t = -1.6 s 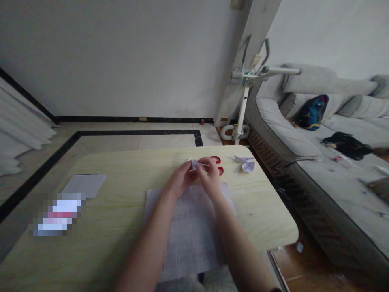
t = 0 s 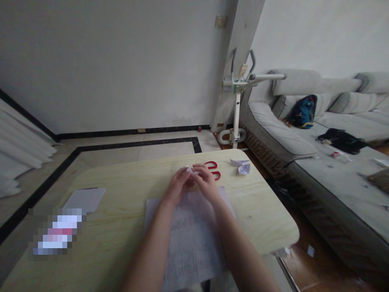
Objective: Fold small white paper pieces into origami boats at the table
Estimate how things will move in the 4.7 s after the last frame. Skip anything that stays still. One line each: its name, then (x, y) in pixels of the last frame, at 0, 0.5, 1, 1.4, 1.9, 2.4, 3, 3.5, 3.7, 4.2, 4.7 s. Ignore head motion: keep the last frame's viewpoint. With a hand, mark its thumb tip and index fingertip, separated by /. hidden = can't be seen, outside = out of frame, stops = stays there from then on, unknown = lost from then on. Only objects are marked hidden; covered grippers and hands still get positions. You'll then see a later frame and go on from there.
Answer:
small white origami boat: (193, 172) (197, 171) (198, 174) (202, 179) (201, 183) (200, 185) (200, 185) (200, 185) (200, 185) (200, 184) (202, 181)
left hand: (192, 173)/(192, 171) (198, 179)/(197, 171) (192, 172)/(196, 169) (197, 177)/(201, 175) (201, 180)/(204, 178) (199, 180)/(201, 177) (199, 183)/(201, 176) (198, 180)/(198, 182) (199, 181)/(199, 182) (199, 179)/(201, 180) (199, 176)/(206, 178)
right hand: (192, 174)/(190, 172) (200, 168)/(197, 171) (202, 169)/(199, 172) (203, 172)/(201, 175) (199, 177)/(198, 181) (194, 176)/(190, 180) (195, 176)/(192, 179) (193, 176)/(190, 182) (193, 176)/(191, 182) (195, 174)/(191, 178) (200, 170)/(193, 174)

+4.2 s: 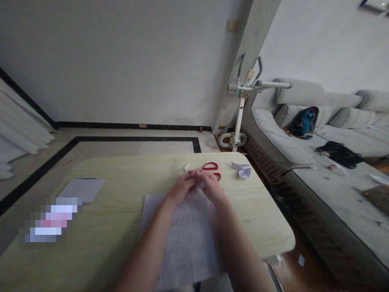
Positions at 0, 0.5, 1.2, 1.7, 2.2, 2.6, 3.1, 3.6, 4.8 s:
small white origami boat: (201, 184) (203, 181) (197, 171) (195, 170) (192, 171) (195, 173) (195, 174) (209, 163) (259, 197)
left hand: (200, 179)/(202, 180) (200, 176)/(207, 179) (197, 170)/(201, 169) (192, 170)/(194, 166) (188, 169)/(190, 167) (192, 170)/(192, 168) (189, 167)/(190, 162) (194, 230)/(195, 217) outside/(186, 290)
right hand: (197, 173)/(193, 177) (202, 170)/(194, 173) (198, 171)/(198, 167) (199, 170)/(197, 166) (195, 171)/(192, 168) (198, 170)/(193, 170) (198, 171)/(194, 171) (215, 162)/(208, 163) (262, 192)/(260, 192)

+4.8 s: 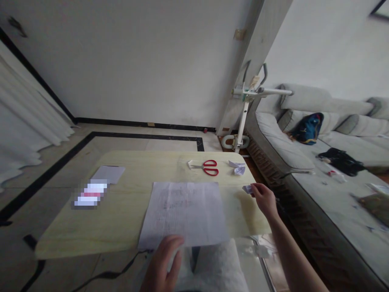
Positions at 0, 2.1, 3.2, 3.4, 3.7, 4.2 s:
small white origami boat: (248, 189) (243, 179) stops
small white paper square: hidden hidden (111, 172) (108, 166) (106, 151) (142, 169)
left hand: (178, 254)/(185, 243) (86, 186)/(92, 192) (111, 175)/(111, 180) (102, 169)/(101, 174) (102, 152)/(101, 157) (144, 179)/(145, 181)

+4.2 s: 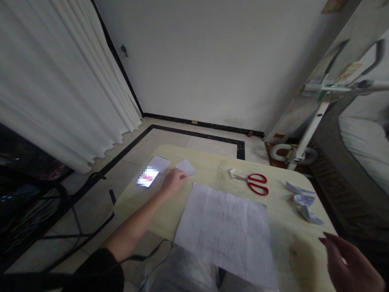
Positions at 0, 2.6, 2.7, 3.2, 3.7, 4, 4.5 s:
small white paper square: hidden (255, 241) (255, 241) (267, 251) (263, 281) (237, 263) (234, 255)
right hand: (322, 241)/(323, 236) (269, 236)/(269, 244) (270, 236)/(269, 244) (281, 248)/(279, 254) (280, 278)/(278, 281) (254, 266)/(253, 270) (246, 262)/(250, 268)

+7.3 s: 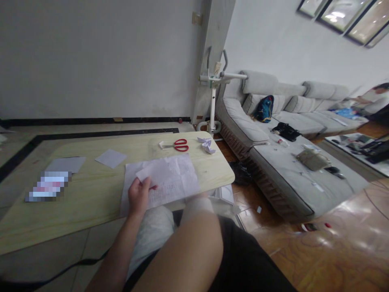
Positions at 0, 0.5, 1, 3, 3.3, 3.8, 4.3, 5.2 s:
red-handled scissors: (177, 145) (177, 145) (177, 145) (177, 145) (177, 145) (175, 144) (181, 142) (184, 191)
small white paper square: (149, 174) (143, 169) (159, 158) (137, 176) (136, 172) (133, 170) (136, 169) (153, 181)
left hand: (151, 178)/(149, 175) (142, 171)/(141, 170) (155, 161)/(155, 161) (146, 176)/(152, 189) (145, 172)/(150, 184) (144, 171)/(148, 182) (141, 172)/(140, 175) (152, 186)/(151, 190)

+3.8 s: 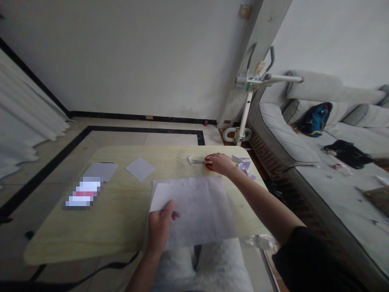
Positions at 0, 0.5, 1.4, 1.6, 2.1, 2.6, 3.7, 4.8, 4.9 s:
red-handled scissors: (206, 161) (216, 162) (224, 254) (223, 252) (225, 254) (211, 288) (208, 291) (209, 288) (209, 288)
small white paper square: (162, 197) (165, 198) (186, 230) (188, 241) (192, 235) (180, 230) (179, 232) (181, 234) (182, 234)
left hand: (174, 202)/(176, 215) (171, 205)/(169, 205) (185, 239)/(183, 241) (187, 247)/(180, 256) (193, 256)/(194, 263) (188, 247)/(189, 260) (188, 252)/(188, 261) stops
right hand: (208, 164)/(208, 162) (220, 170)/(217, 161) (207, 269)/(211, 266) (205, 268)/(212, 259) (208, 269)/(218, 263) outside/(200, 283) outside stops

